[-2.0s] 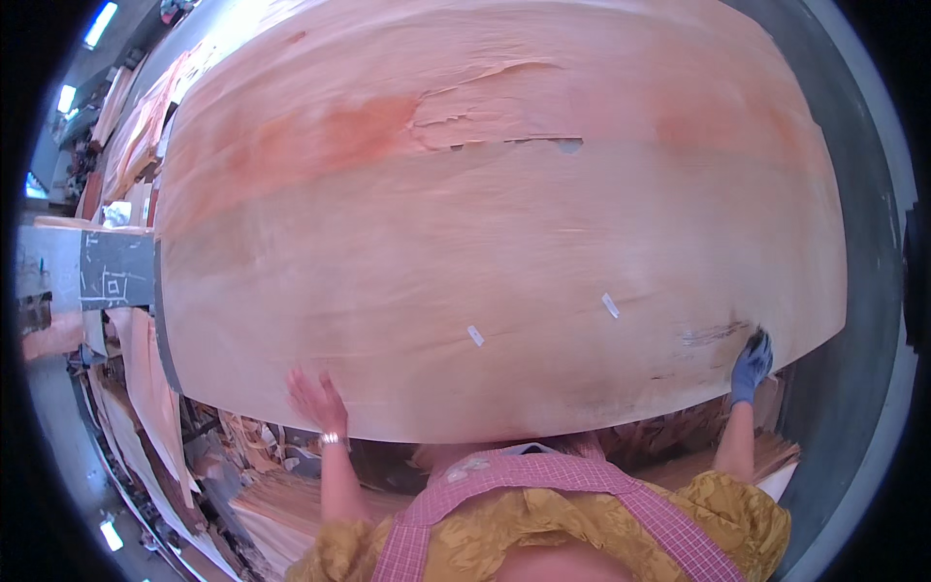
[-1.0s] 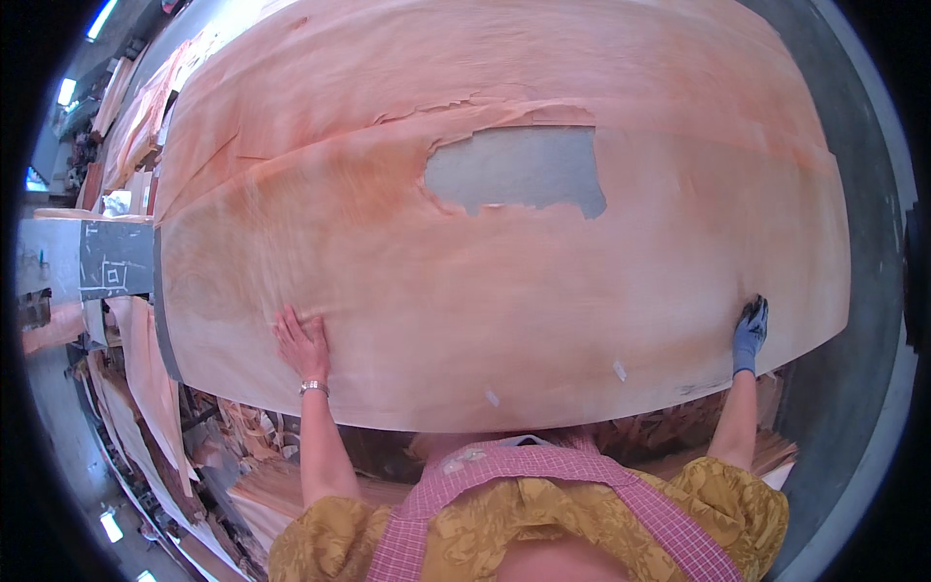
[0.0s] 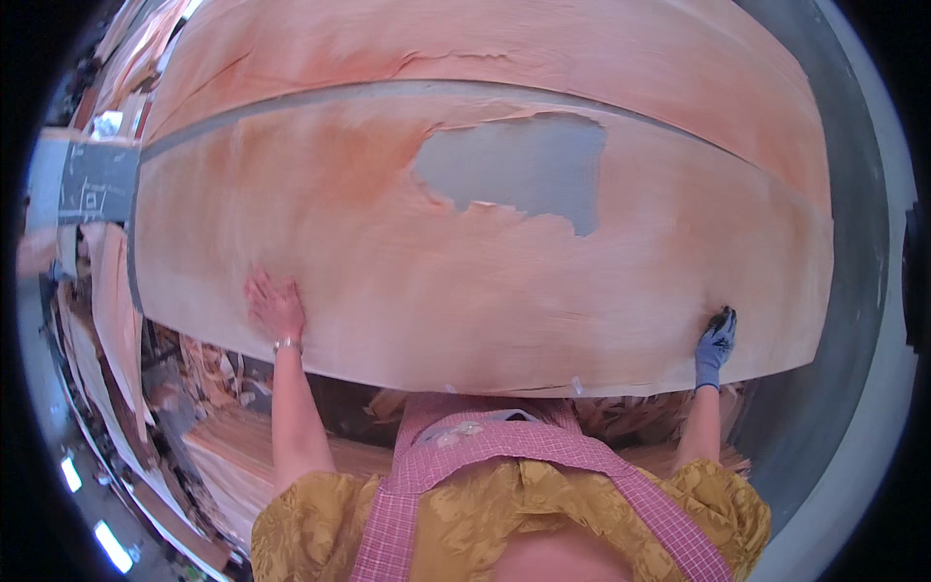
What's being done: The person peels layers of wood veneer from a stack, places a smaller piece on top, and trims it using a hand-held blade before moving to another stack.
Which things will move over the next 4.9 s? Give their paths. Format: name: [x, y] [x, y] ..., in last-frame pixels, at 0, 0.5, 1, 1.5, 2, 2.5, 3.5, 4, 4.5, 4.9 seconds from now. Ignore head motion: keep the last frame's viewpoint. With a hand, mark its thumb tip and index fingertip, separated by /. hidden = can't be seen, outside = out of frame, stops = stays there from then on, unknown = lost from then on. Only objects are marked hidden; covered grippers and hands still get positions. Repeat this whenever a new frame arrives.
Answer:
large veneer sheet with a hole: [480, 262] [419, 184] stops
smaller veneer piece: hidden [401, 374] [401, 374] [401, 374] [401, 363] [304, 410] outside [140, 449] [142, 325] [222, 195]
hand-held blade: [723, 316] [626, 238] [275, 292] [268, 258] [270, 266] [271, 274] [139, 419] [146, 364] [318, 337] hidden
left hand: [292, 279]/[256, 267] [272, 276]/[250, 264] [269, 413]/[277, 407] [398, 376]/[396, 380] [387, 364]/[389, 367] [301, 407]/[286, 403] unknown
right hand: [722, 318]/[736, 311] [623, 249]/[622, 229] [283, 291]/[262, 287] [283, 273]/[276, 249] [270, 273]/[264, 247] [281, 277]/[267, 272] [124, 460]/[111, 391] [122, 388]/[134, 349] [280, 366]/[299, 348] unknown

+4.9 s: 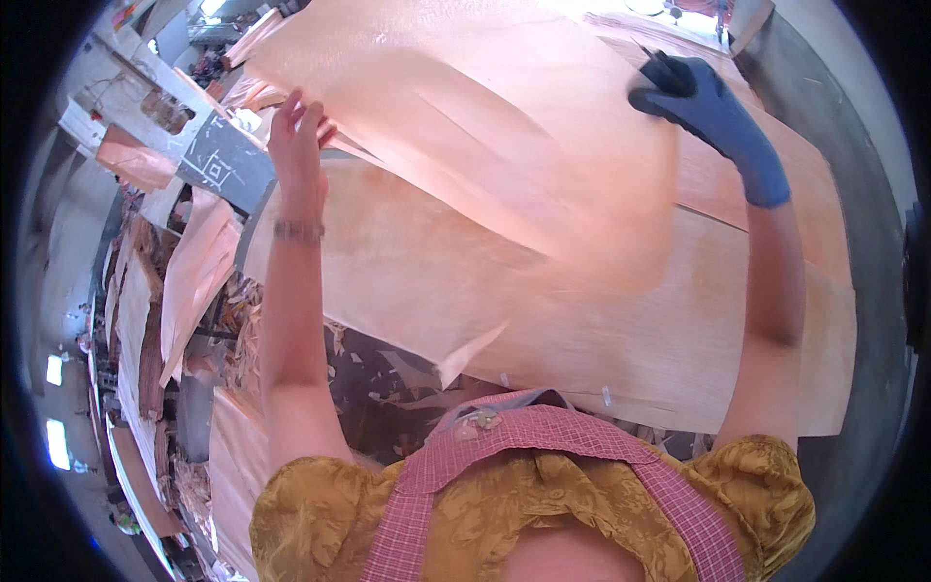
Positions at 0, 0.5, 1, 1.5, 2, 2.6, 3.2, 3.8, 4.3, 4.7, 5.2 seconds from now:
smaller veneer piece: [487, 131] [654, 165] [566, 293] [575, 270] [584, 267] [586, 265] [575, 265] [569, 273] [580, 251] stops
hand-held blade: [658, 64] [862, 109] [647, 231] [643, 209] [681, 210] [688, 238] [703, 272] [718, 297] [706, 213] stops
left hand: [317, 102]/[296, 95] [520, 170]/[536, 165] [432, 270]/[429, 268] [526, 231]/[524, 200] [516, 194]/[514, 188] [498, 176]/[497, 170] [487, 174]/[487, 170] [484, 178]/[483, 174] [487, 173]/[487, 169] [489, 168]/[490, 165] [492, 163]/[490, 159]
right hand: [641, 97]/[647, 81] [858, 130]/[858, 98] [653, 242]/[659, 236] [644, 213]/[651, 211] [675, 228]/[681, 214] [688, 243]/[687, 253] [703, 298]/[700, 278] [714, 299]/[717, 294] [705, 218]/[710, 215] stops

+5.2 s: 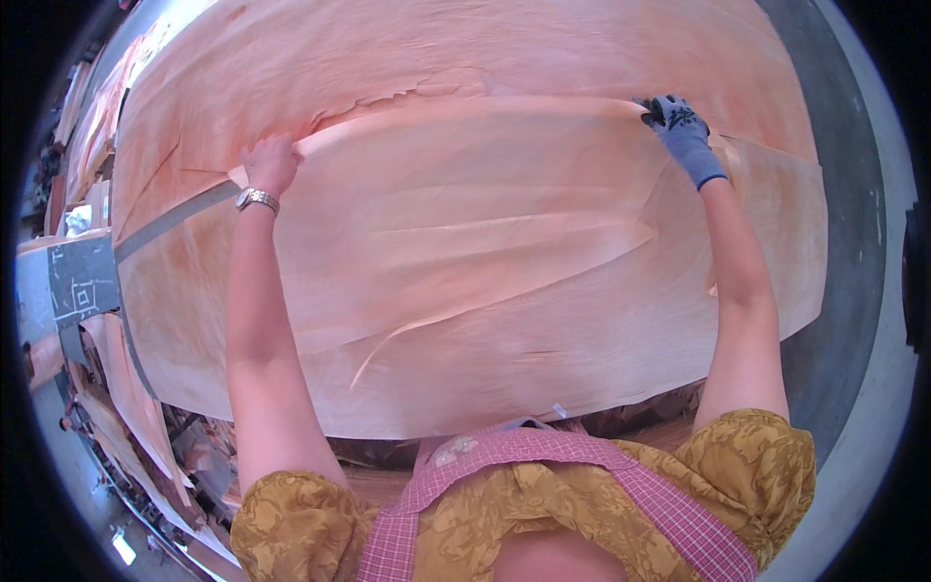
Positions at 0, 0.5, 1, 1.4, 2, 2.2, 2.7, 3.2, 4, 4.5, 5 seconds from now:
hand-held blade: [647, 106] [647, 100] [671, 102] [548, 210] [340, 244] [304, 229] [312, 238] [391, 277] [557, 265] [565, 262] [625, 168]
left hand: [293, 158]/[289, 150] [296, 152]/[293, 144] [364, 176]/[340, 138] [431, 242]/[384, 204] [294, 263]/[272, 248] [293, 261]/[274, 242] [291, 247]/[276, 223] [340, 248]/[315, 223] [432, 231]/[407, 203] [517, 223]/[494, 183] [513, 230]/[490, 187]
right hand: [648, 116]/[657, 108] [647, 111]/[656, 104] [663, 107]/[680, 87] [547, 212]/[551, 173] [358, 256]/[357, 242] [313, 242]/[320, 229] [327, 248]/[329, 235] [406, 288]/[410, 278] [569, 269]/[574, 262] [584, 256]/[580, 252] [634, 165]/[633, 162]

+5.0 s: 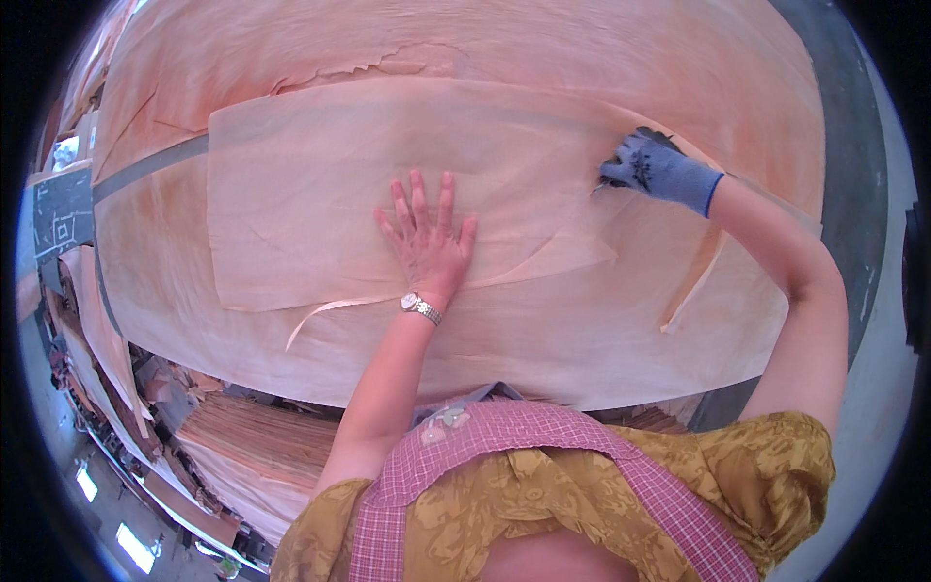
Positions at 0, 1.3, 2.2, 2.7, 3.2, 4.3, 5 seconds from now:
smaller veneer piece: [429, 182] [429, 182] [429, 182] [429, 182] [429, 182] [441, 170] [537, 240]
hand-held blade: [608, 179] [256, 165] [326, 150] [422, 129] [538, 134] [676, 128] outside
left hand: [470, 222]/[451, 175] [304, 197]/[279, 180] [304, 178]/[284, 134] [322, 182]/[301, 135] [320, 182]/[301, 136] [321, 176]/[299, 128] [325, 174]/[308, 177]
right hand: [619, 178]/[618, 175] [265, 165]/[265, 159] [339, 156]/[340, 148] [439, 135]/[436, 126] [552, 141]/[553, 134] [673, 138]/[683, 132] outside

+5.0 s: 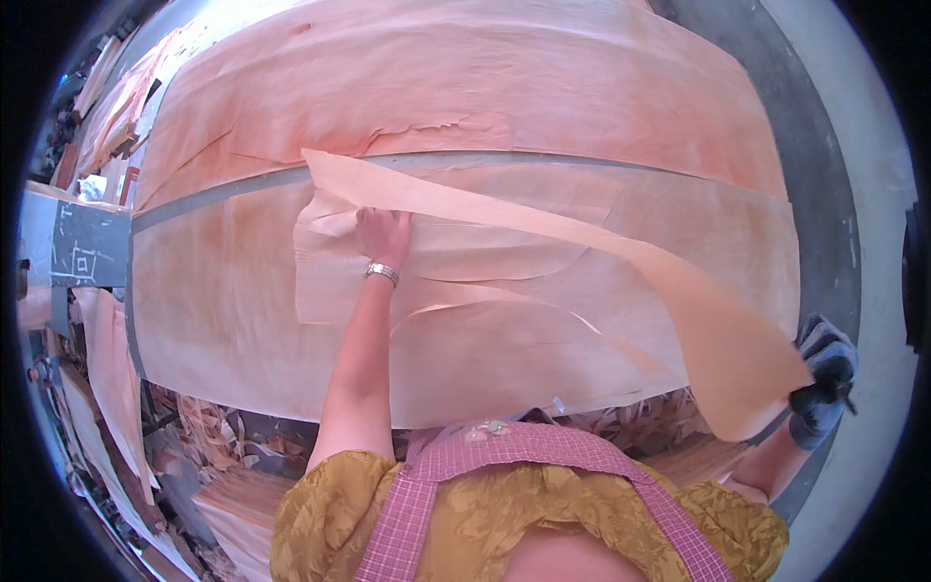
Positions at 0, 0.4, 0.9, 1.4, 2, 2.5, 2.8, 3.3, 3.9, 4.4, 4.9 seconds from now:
smaller veneer piece: [582, 233] [545, 163] [414, 102] [413, 50] [530, 58] stops
hand-held blade: [841, 396] [864, 199] [591, 1] [610, 40] [574, 397] [650, 478] [667, 481] [755, 413] [819, 328] [833, 290] [900, 220]
white tape strip: hidden hidden hidden hidden hidden hidden hidden hidden [901, 204] hidden [884, 247]
left hand: [405, 212]/[388, 215] [315, 210]/[318, 206] [138, 84]/[151, 81] [333, 83]/[345, 85] [319, 346]/[324, 362] [554, 369]/[550, 336] [537, 332]/[517, 306] [734, 255]/[730, 241] [871, 223]/[867, 208] [896, 191]/[893, 189] [851, 253]/[847, 255]
right hand: [786, 401]/[802, 378] [822, 182]/[812, 175] [566, 8]/[570, 15] [594, 51]/[609, 20] [571, 397]/[575, 385] [647, 480]/[652, 473] [666, 483]/[668, 477] [754, 413]/[754, 410] [818, 328]/[815, 326] [834, 287]/[832, 282] [899, 216]/[898, 212]

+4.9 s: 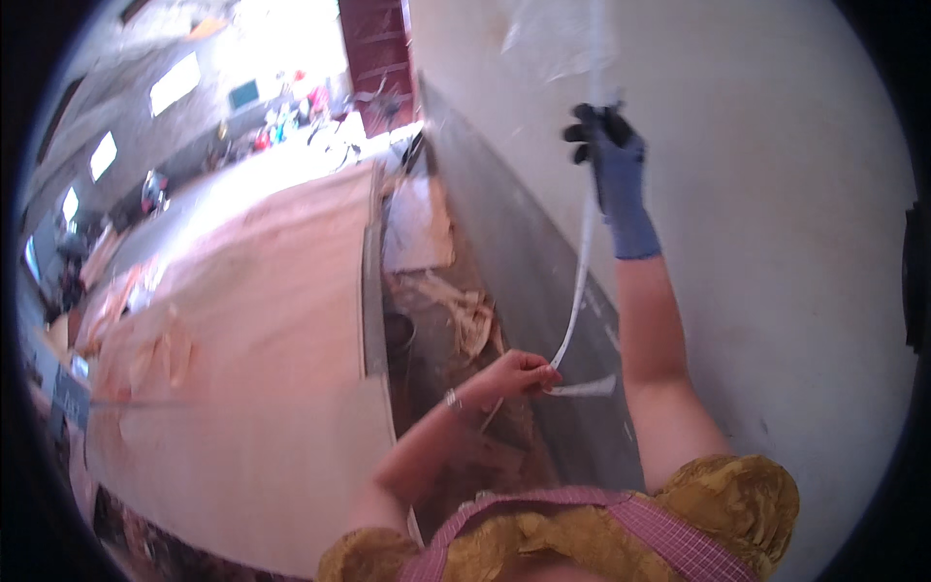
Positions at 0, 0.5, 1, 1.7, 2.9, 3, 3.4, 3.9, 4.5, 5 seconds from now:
hand-held blade: [608, 116] [507, 279] [420, 322] [405, 312] [441, 562] outside outside outside [150, 541] [154, 455]
white tape strip: [585, 269] [471, 265] [417, 320] [397, 315] [433, 528] [433, 547] outside hidden [131, 543] [144, 481]
left hand: [551, 369]/[555, 376] [477, 209]/[497, 214] [423, 320]/[424, 332] [391, 348]/[393, 358] [444, 575]/[449, 581] outside unknown
right hand: [586, 112]/[579, 109] [493, 267]/[490, 253] [426, 331]/[403, 321] [401, 314]/[400, 315] [451, 565]/[436, 572] outside outside outside [150, 547]/[152, 545] [148, 446]/[151, 448]

